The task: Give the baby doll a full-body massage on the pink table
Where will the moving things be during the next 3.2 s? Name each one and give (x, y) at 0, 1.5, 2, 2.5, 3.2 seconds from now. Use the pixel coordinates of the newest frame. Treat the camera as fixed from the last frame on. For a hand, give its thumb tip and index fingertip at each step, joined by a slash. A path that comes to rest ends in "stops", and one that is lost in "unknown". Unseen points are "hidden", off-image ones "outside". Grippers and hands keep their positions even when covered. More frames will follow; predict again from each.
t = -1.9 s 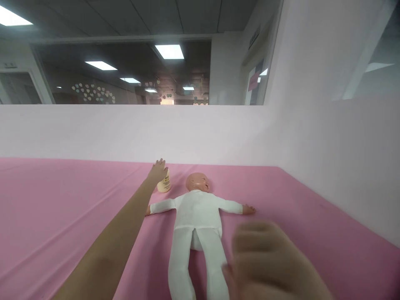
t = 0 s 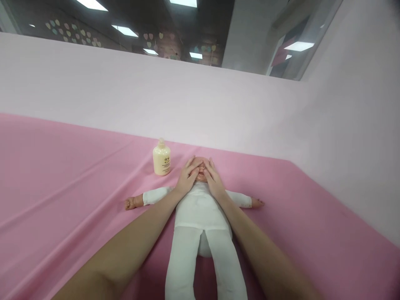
left hand: (198, 169)/(201, 161) (197, 168)/(190, 158) (198, 168)/(201, 160) (196, 168)/(191, 158) (196, 168)/(201, 162)

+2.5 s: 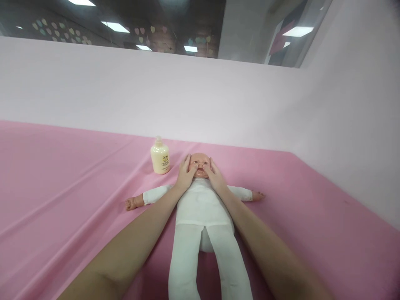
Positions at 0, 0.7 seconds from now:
left hand: (196, 164)/(191, 154) (196, 165)/(200, 158)
right hand: (204, 164)/(211, 157) (204, 165)/(203, 155)

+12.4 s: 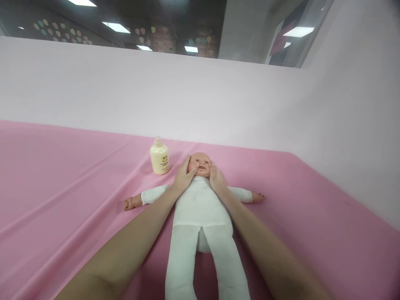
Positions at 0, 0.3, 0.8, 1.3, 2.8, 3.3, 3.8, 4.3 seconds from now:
left hand: (198, 166)/(192, 155) (190, 161)/(192, 156) (191, 161)/(192, 157) (200, 169)/(190, 155) (189, 162)/(190, 156) (192, 163)/(190, 155) (198, 166)/(190, 155) (190, 161)/(190, 155)
right hand: (212, 164)/(206, 162) (214, 164)/(207, 164) (214, 163)/(208, 161) (202, 169)/(210, 159) (203, 169)/(210, 160) (205, 169)/(209, 159) (208, 166)/(210, 159) (213, 164)/(209, 159)

